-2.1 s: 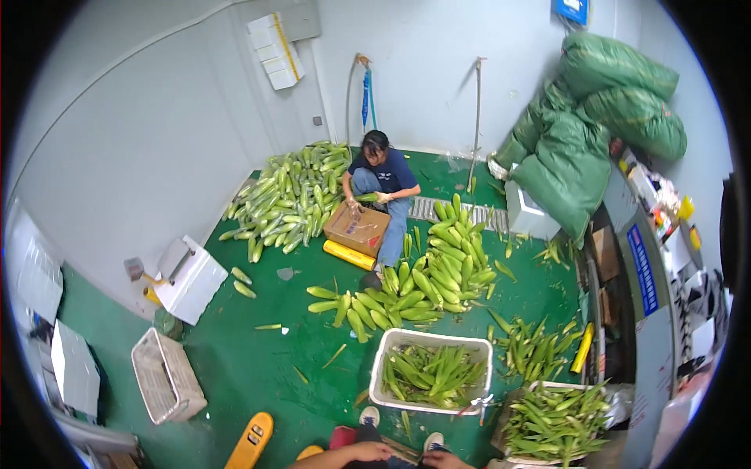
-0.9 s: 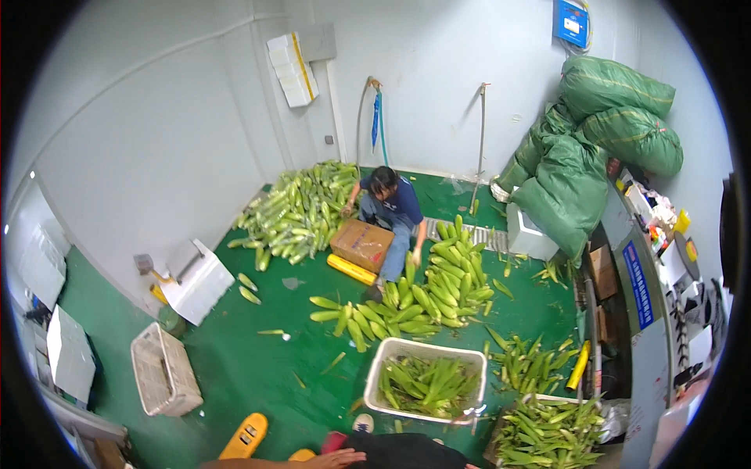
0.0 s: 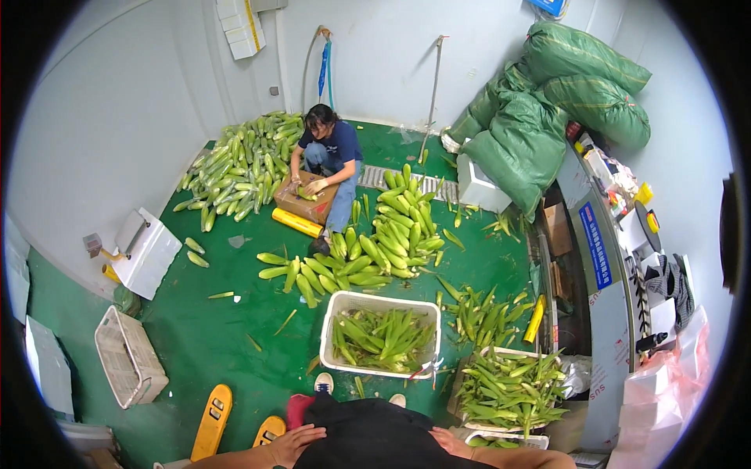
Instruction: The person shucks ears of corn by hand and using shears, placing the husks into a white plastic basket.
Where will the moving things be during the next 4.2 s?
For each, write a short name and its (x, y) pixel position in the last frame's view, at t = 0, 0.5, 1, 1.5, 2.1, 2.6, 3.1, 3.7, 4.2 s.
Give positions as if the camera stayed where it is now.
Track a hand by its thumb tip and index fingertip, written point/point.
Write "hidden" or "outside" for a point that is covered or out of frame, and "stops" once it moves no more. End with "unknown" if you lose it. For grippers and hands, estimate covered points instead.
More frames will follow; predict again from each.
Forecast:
left hand: (304, 443)/(317, 431) (314, 455)/(323, 442) stops

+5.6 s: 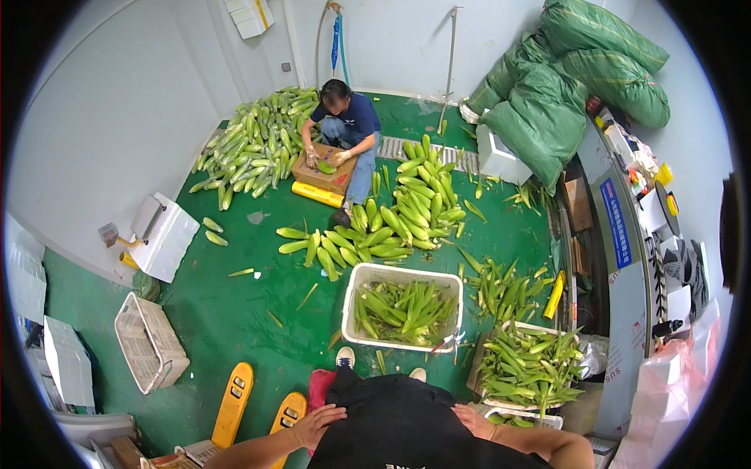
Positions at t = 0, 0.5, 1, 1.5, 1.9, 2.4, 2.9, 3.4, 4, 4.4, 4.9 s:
left hand: (334, 435)/(339, 424) (334, 434)/(340, 424) (335, 436)/(339, 424) (338, 429)/(345, 418) (355, 441)/(353, 415) (365, 450)/(354, 431) (348, 442)/(345, 427) (341, 440)/(341, 426) unknown
right hand: (456, 428)/(452, 421) (457, 429)/(451, 420) (455, 431)/(448, 421) (459, 424)/(454, 415) (452, 383)/(443, 372) (451, 370)/(439, 360) (457, 392)/(442, 381) stops

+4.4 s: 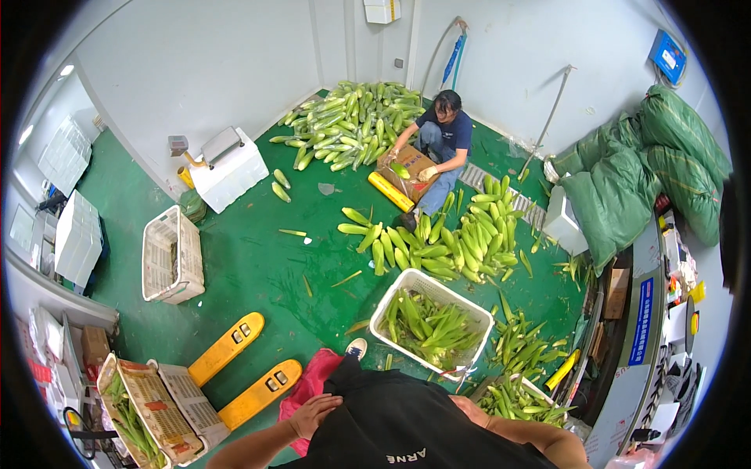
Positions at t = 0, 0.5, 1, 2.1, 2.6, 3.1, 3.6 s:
left hand: (333, 423)/(338, 408) (333, 423)/(338, 409) (332, 425)/(337, 410) (333, 426)/(339, 412) (334, 426)/(339, 411) (341, 426)/(346, 418) outside/(340, 466)
right hand: (449, 418)/(443, 404) (450, 419)/(443, 404) (450, 417)/(443, 403) (450, 418)/(443, 405) (450, 419)/(443, 406) (457, 427)/(449, 413) (464, 462)/(462, 457)

